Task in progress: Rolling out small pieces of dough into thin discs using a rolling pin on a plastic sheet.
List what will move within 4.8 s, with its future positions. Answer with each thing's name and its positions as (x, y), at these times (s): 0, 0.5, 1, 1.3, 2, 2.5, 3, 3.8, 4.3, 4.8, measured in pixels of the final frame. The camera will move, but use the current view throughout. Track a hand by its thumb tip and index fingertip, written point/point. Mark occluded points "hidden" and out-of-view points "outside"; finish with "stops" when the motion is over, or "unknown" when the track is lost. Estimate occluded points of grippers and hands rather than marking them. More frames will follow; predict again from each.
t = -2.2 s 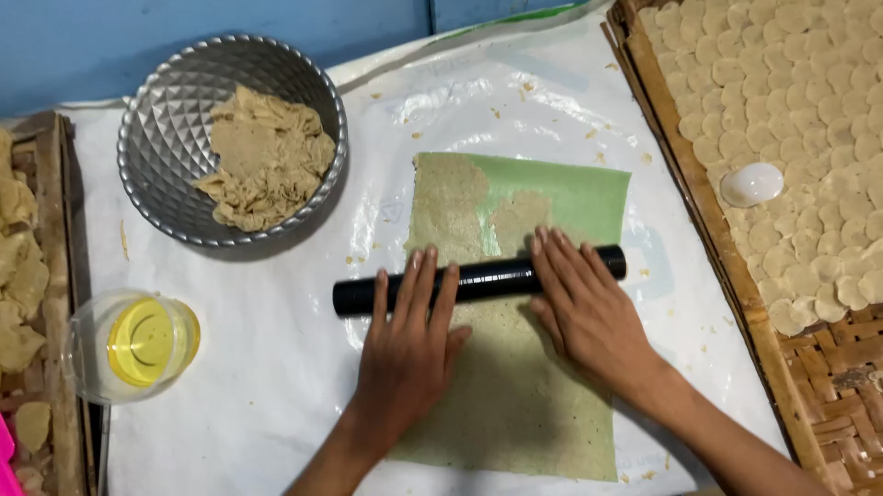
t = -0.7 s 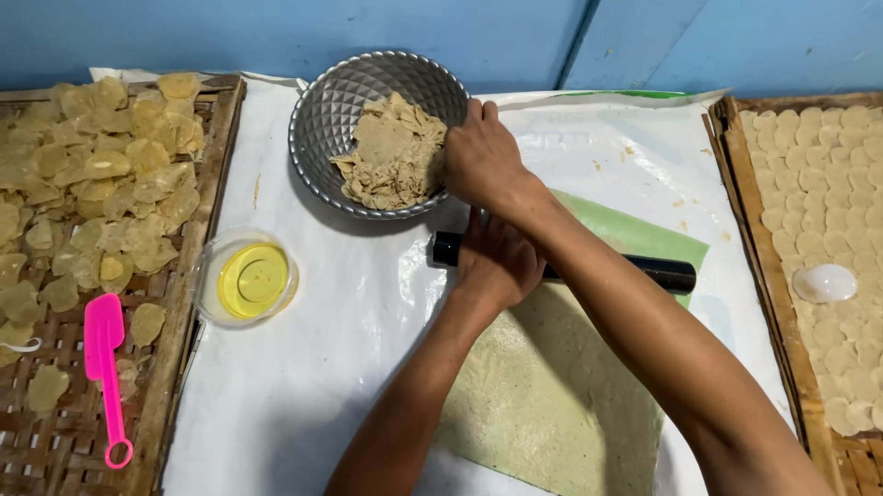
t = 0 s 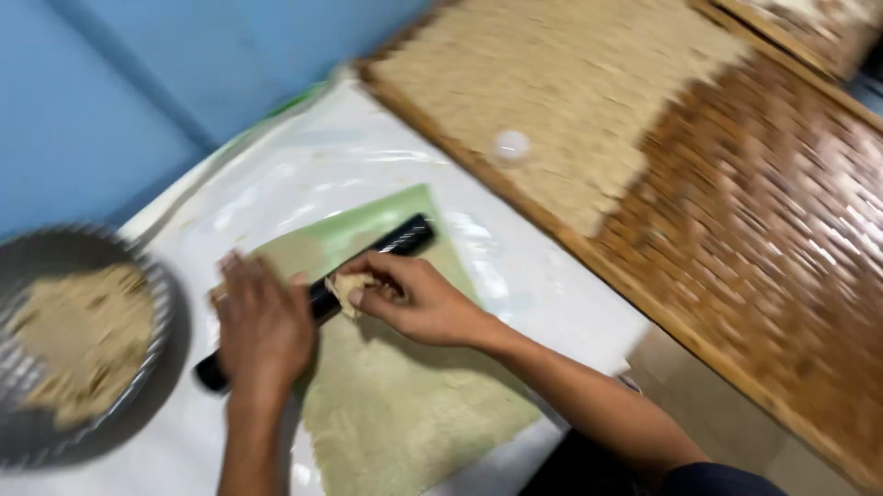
black rolling pin: (317, 302) (321, 322) (314, 329) (314, 324) (287, 373) (291, 378) (314, 364) (333, 333) (355, 318) (377, 313)
small piece of dough: (350, 289) (475, 322) (469, 312) (455, 303) (426, 255) (424, 259) (422, 261) (446, 293) (446, 297) hidden
left hand: (304, 281)/(260, 265) (317, 302)/(310, 285) (345, 334)/(321, 295) (329, 334)/(295, 313) (310, 362)/(276, 349) (314, 367)/(281, 355) (338, 359)/(305, 338) (356, 330)/(326, 307) (377, 317)/(350, 292) (400, 327)/(377, 284)
right hand: (354, 301)/(341, 275) (477, 327)/(471, 312) (475, 317)/(461, 303) (456, 307)/(452, 295) (436, 256)/(425, 244) (419, 270)/(423, 247) (412, 278)/(423, 246) (452, 263)/(450, 239) (452, 311)/(447, 287) (513, 285)/(511, 273)

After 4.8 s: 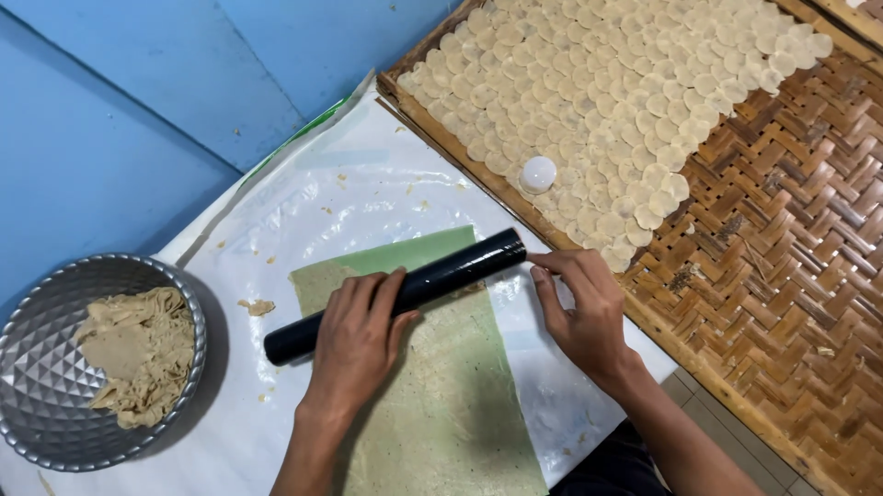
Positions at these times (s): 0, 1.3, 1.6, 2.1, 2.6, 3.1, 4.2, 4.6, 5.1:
black rolling pin: (396, 296) (413, 286) (423, 308) (425, 310) (423, 310) (422, 316) (416, 323) (407, 301) (398, 278)
left hand: (419, 311)/(397, 268) (436, 273)/(402, 232) (446, 330)/(416, 283) (440, 324)/(418, 280) (435, 326)/(423, 283) (437, 331)/(427, 289) (435, 332)/(426, 295) (424, 309)/(421, 277) (412, 249)/(400, 220)
right hand: (535, 271)/(533, 258) (472, 249)/(476, 201) (487, 305)/(495, 249) (484, 309)/(499, 253) (488, 322)/(503, 267) (491, 313)/(502, 261) (429, 235)/(422, 230) (461, 270)/(455, 242) (445, 218)/(445, 187)

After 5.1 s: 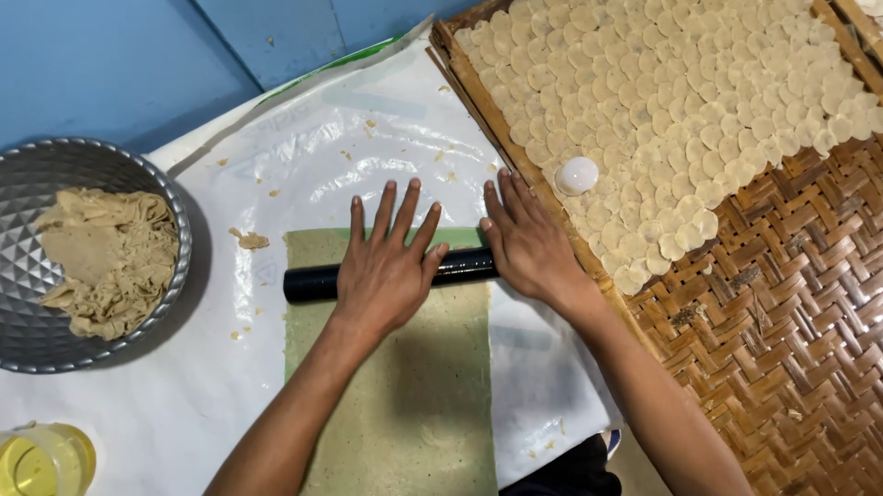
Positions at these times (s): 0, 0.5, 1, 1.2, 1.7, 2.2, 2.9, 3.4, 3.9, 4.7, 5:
black rolling pin: (418, 271) (426, 295) (424, 271) (421, 267) (417, 257) (414, 229) (418, 299) (420, 286) (418, 288) (421, 299) (431, 310)
small piece of dough: (473, 260) (473, 260) (473, 260) (473, 260) (473, 260) (473, 260) (473, 260) (473, 260) (473, 260) (467, 240) (467, 250)
left hand: (446, 247)/(436, 211) (446, 307)/(432, 261) (439, 290)/(422, 262) (433, 280)/(427, 246) (430, 269)/(431, 234) (450, 219)/(413, 172) (436, 308)/(433, 271) (450, 258)/(416, 215) (456, 278)/(415, 227) (463, 304)/(427, 247) (462, 322)/(443, 273)
right hand: (485, 221)/(489, 187) (500, 252)/(506, 211) (496, 264)/(498, 235) (497, 247)/(499, 219) (492, 255)/(496, 214) (486, 199)/(500, 157) (498, 284)/(506, 237) (486, 253)/(495, 210) (489, 269)/(493, 219) (483, 253)/(482, 245) (478, 248)/(475, 245)

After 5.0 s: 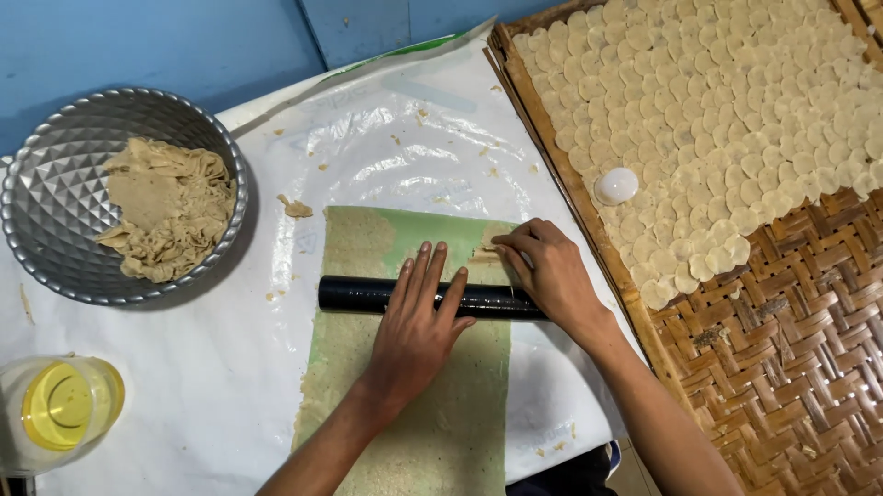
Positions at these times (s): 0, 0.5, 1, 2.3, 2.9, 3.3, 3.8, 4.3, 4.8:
black rolling pin: (448, 300) (445, 281) (439, 250) (446, 207) (432, 193) (403, 268) (385, 302) (377, 315) (359, 320)
small piece of dough: (490, 248) (489, 254) (496, 222) (496, 222) (496, 222) (496, 222) (496, 222) (490, 216) (494, 205)
left hand: (476, 316)/(465, 266) (470, 297)/(468, 270) (482, 239)/(460, 195) (457, 224)/(452, 186) (436, 212)/(425, 197) (395, 275)/(399, 272) (366, 323)/(381, 312) (355, 343)/(371, 329) (341, 349)/(353, 333)
right hand: (502, 247)/(499, 244) (505, 249)/(505, 248) (507, 258)/(517, 214) (556, 140)/(569, 113) (531, 244)/(520, 228) (520, 253)/(512, 229) (537, 237)/(521, 225) (506, 218)/(509, 213) (511, 214)/(510, 208)

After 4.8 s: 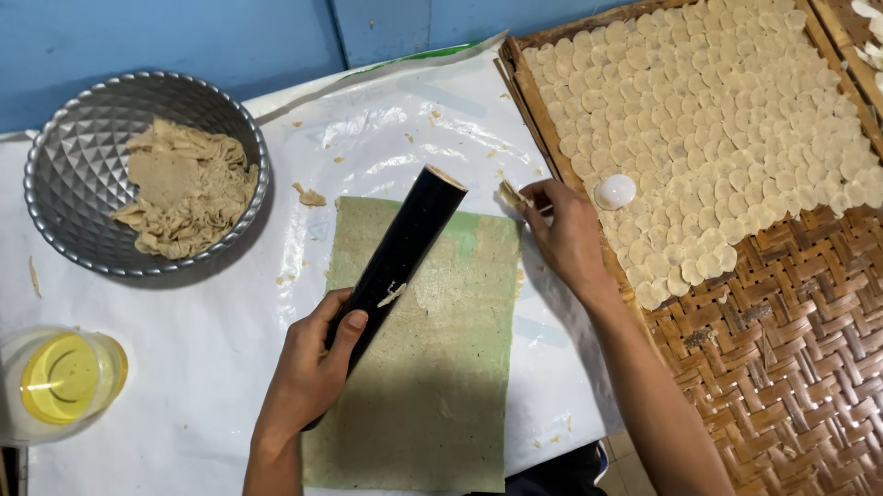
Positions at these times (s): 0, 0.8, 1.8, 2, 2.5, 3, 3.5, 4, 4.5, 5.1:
black rolling pin: (379, 289) (396, 298) (411, 307) (409, 304) (404, 300) (390, 300) (385, 302) (387, 306) (391, 308) (443, 295)
small piece of dough: (512, 196) (471, 257) hidden hidden hidden hidden hidden hidden hidden hidden
left hand: (362, 313)/(372, 303) (381, 317)/(390, 308) (401, 322)/(406, 314) (399, 320)/(403, 311) (392, 317)/(398, 306) (378, 319)/(386, 311) (372, 321)/(382, 313) (375, 323)/(385, 316) (383, 326)/(390, 320) (443, 316)/(444, 296)
right hand: (524, 208)/(523, 202) (533, 291)/(524, 265) (519, 263)/(519, 246) (523, 263)/(523, 254) (499, 242)/(489, 242) (470, 259)/(476, 250) (467, 255)/(463, 244) (471, 257)/(465, 247) (471, 253)/(469, 253) (490, 267)/(497, 225)

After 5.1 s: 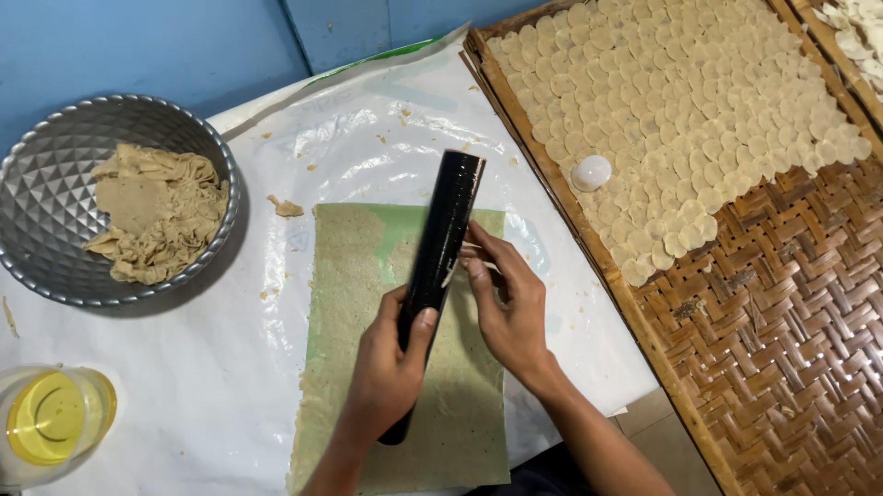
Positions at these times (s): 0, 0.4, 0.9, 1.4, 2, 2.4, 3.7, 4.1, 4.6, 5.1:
black rolling pin: (426, 296) (423, 318) (363, 321) (380, 270) (402, 251) stops
left hand: (427, 318)/(427, 297) (431, 329)/(425, 310) (366, 335)/(359, 315) (388, 292)/(371, 250) (416, 271)/(419, 233) (434, 281)/(426, 222) (422, 259)/(403, 210) (421, 241)/(394, 207) (422, 229)/(395, 192) (417, 236)/(389, 196)
right hand: (469, 264)/(472, 220) (451, 284)/(457, 268) (423, 256)/(421, 241) (471, 270)/(465, 261) (471, 241)/(479, 219) (461, 248)/(479, 205) (460, 250)/(474, 202) (459, 242)/(477, 199) (463, 230)/(476, 190) (470, 236)/(479, 196)

